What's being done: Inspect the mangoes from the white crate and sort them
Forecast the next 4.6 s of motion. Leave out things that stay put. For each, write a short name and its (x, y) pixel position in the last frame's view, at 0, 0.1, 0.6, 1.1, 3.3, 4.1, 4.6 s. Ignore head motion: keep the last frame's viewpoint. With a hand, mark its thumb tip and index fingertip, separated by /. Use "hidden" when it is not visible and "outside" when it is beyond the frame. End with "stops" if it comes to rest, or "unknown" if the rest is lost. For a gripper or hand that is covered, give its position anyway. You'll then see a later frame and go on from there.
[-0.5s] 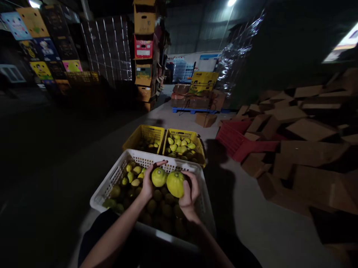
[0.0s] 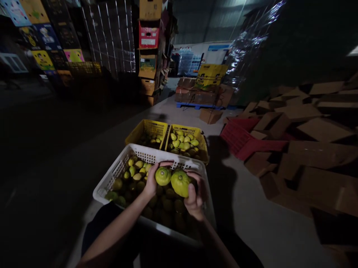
right hand: (187, 181)/(186, 175) (190, 172)/(187, 168) (178, 171)/(176, 173) (177, 169)/(173, 172) (192, 171)/(188, 168) (191, 181)/(185, 168) (187, 168)/(181, 165)

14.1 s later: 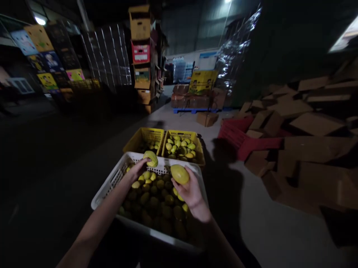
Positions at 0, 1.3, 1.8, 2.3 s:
pale yellow mango: (150, 159) (157, 168) (158, 169) (155, 171)
left hand: (150, 161)/(152, 161) (152, 165)/(157, 166) stops

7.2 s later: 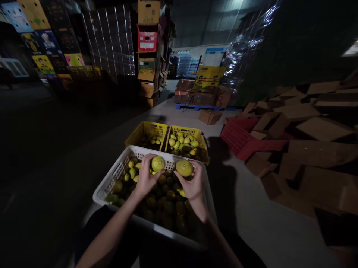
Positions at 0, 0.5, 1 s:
left hand: (164, 171)/(156, 157) (162, 166)/(157, 154) (157, 161)/(166, 159)

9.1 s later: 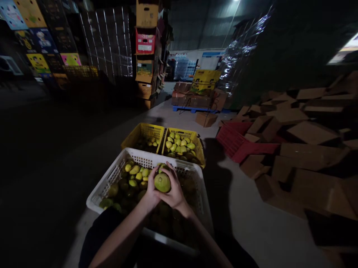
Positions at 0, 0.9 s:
green mango: (162, 182) (152, 170)
dull yellow mango: (163, 169) (178, 171)
right hand: (154, 190)/(160, 169) (186, 165)/(176, 167)

